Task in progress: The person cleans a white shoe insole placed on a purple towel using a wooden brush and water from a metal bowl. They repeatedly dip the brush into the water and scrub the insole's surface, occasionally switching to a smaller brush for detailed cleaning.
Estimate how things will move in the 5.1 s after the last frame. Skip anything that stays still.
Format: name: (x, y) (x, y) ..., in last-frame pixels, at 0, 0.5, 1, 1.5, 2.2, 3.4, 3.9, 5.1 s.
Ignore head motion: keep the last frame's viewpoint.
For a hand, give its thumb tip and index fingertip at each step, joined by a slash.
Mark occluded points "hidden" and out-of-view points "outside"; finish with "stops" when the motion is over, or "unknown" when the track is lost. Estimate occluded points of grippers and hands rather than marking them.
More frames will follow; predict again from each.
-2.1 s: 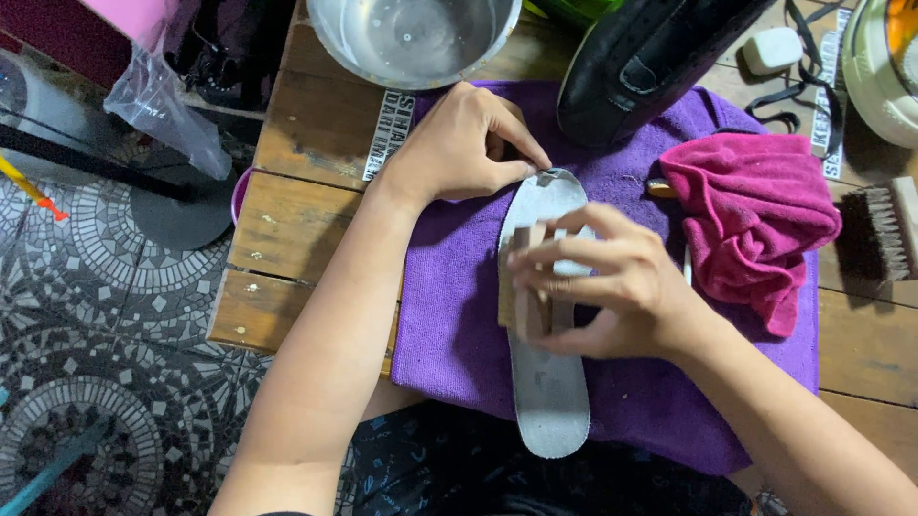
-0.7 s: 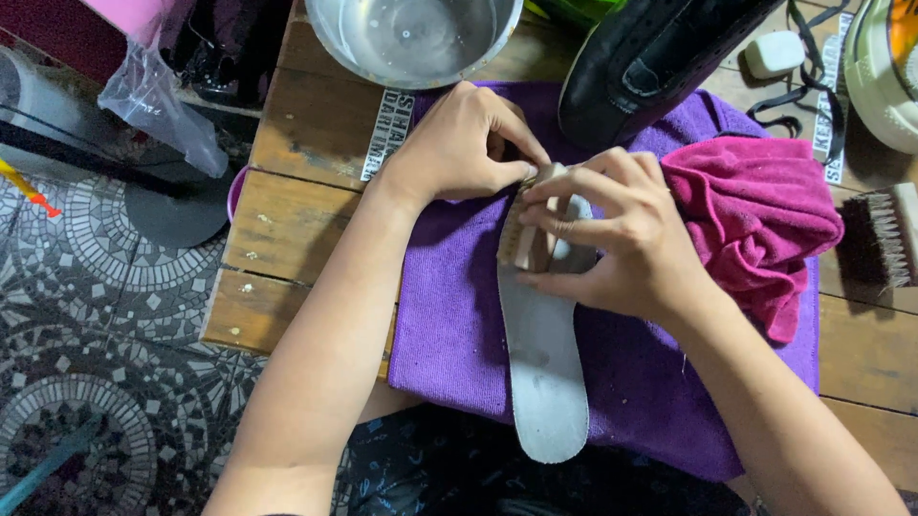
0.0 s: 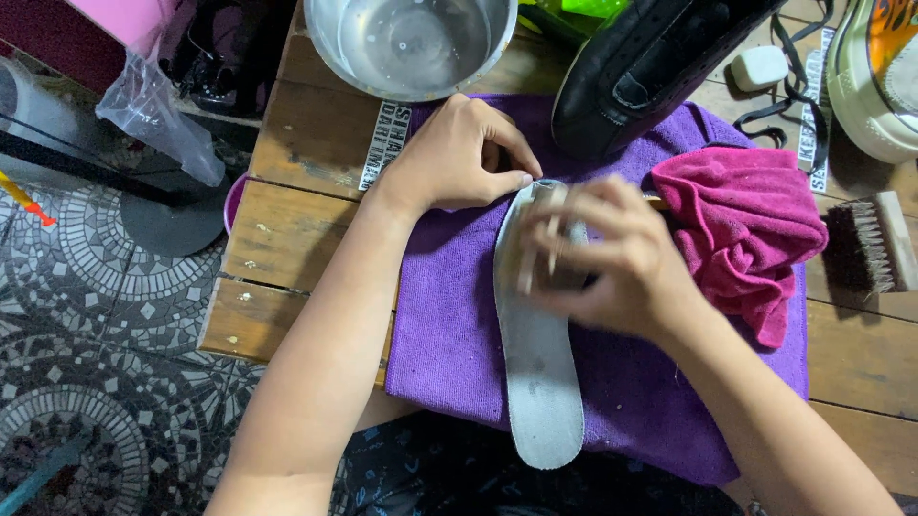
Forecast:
wooden brush with pale bristles: (534, 244) (565, 216) (553, 285) (585, 263) (591, 301) (449, 3) (415, 33) (481, 1)
left hand: (528, 176)/(540, 177) (529, 173)/(538, 179) (544, 182)/(536, 181) (546, 177)/(533, 176) (556, 178)/(547, 178) (546, 172)/(544, 172) stops
right hand: (513, 288)/(528, 241) (532, 262)/(554, 218) (534, 339)/(534, 296) (573, 313)/(575, 268) (606, 373)/(577, 302) (423, 36)/outside (385, 63)/outside outside/(494, 13)

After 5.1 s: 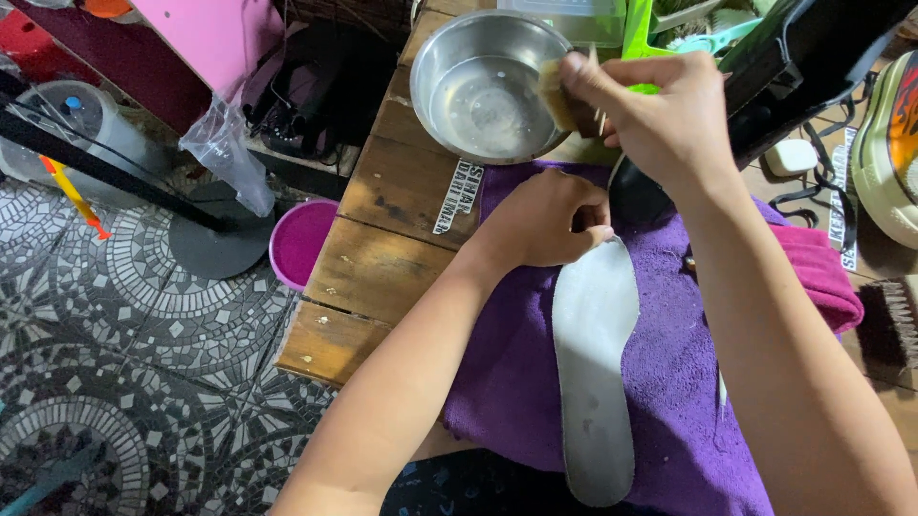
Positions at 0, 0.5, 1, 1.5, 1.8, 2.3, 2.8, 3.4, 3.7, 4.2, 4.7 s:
white shoe insole: (592, 364) (592, 360) (593, 363) (592, 354) (594, 353) (613, 345) (615, 337) (600, 315) (593, 310) (595, 317) (595, 309)
wooden brush with pale bristles: (572, 95) (692, 165) (627, 331) (624, 425) (628, 416) (679, 355) (834, 311) (682, 326) (642, 387) (606, 312) (621, 382)
left hand: (610, 235)/(600, 236) (608, 241)/(605, 237) (626, 236)/(613, 232) (618, 235)/(613, 234) (618, 232)/(611, 233) (651, 219)/(642, 230) (659, 216)/(678, 234) (602, 189)/(599, 193) (587, 192)/(588, 195) (570, 194)/(574, 201) (574, 195)/(577, 199)
right hand: (564, 63)/(580, 104) (767, 167)/(702, 164) (616, 389)/(615, 300) (632, 486)/(585, 383) (636, 472)/(598, 378) (700, 436)/(676, 313) (902, 411)/(842, 257) (697, 397)/(696, 279) (666, 453)/(614, 354) (604, 359)/(593, 284) (612, 427)/(591, 354)

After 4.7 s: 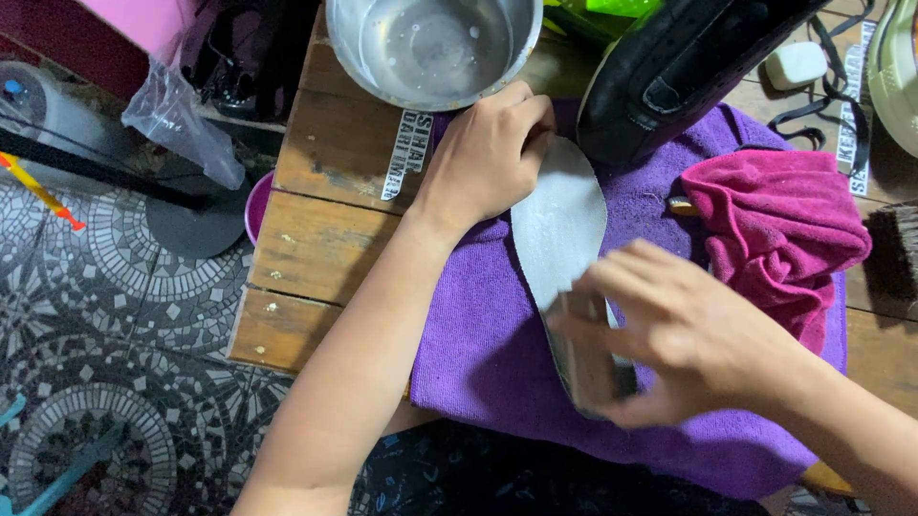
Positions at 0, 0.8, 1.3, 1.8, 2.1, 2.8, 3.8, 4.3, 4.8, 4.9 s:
wooden brush with pale bristles: (585, 351) (608, 400) (614, 411) (621, 413) (618, 416) (618, 423) (595, 342) (583, 354) (597, 409) (586, 366)
left hand: (534, 138)/(538, 141) (521, 145)/(541, 135) (532, 142)/(551, 134) (577, 248)/(565, 136) (540, 295)/(570, 132) (540, 297)/(571, 139) (544, 287)/(573, 136) (529, 287)/(573, 136) (522, 288)/(573, 134) (520, 288)/(573, 135)
right hand: (577, 398)/(550, 323) (595, 433)/(583, 368) (591, 452)/(608, 374) (595, 441)/(629, 370) (597, 437)/(631, 369) (599, 447)/(626, 384) (584, 391)/(566, 323) (584, 403)/(556, 352) (602, 447)/(562, 389) (597, 422)/(553, 354)

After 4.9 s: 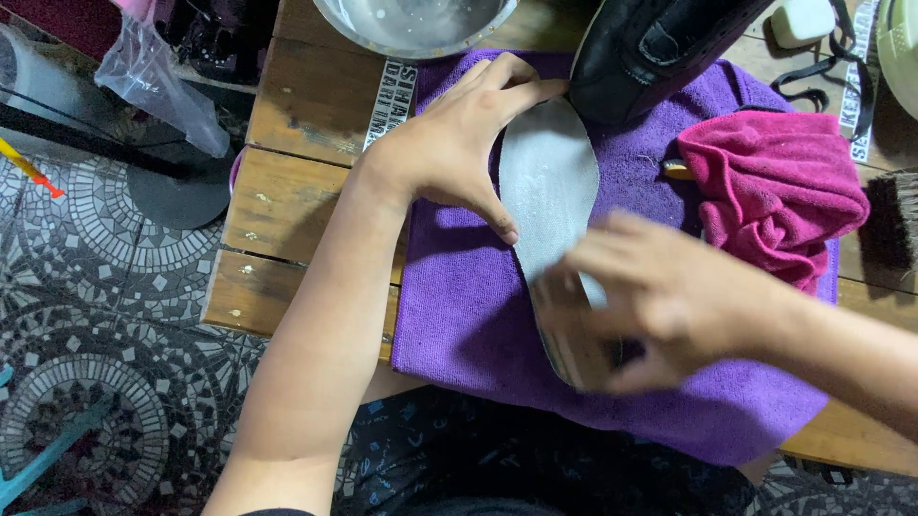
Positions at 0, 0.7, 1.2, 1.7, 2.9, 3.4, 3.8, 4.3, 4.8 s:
wooden brush with pale bristles: (571, 330) (560, 294) (577, 334) (561, 320) (578, 331) (567, 334) (576, 277) (588, 275) (585, 312)
left hand: (507, 254)/(564, 90) (556, 171)/(565, 91) (553, 140)/(560, 96) (563, 114)/(560, 98) (560, 107)/(563, 96) (560, 108)/(561, 95) (560, 107)/(562, 96) (560, 106)/(562, 96) (545, 86)/(560, 93)
right hand: (580, 386)/(537, 318) (570, 359)/(572, 210) (576, 378)/(563, 307) (567, 370)/(542, 295) (574, 376)/(560, 320) (581, 392)/(545, 319) (577, 341)/(568, 266) (583, 327)/(584, 266) (574, 346)/(567, 278)

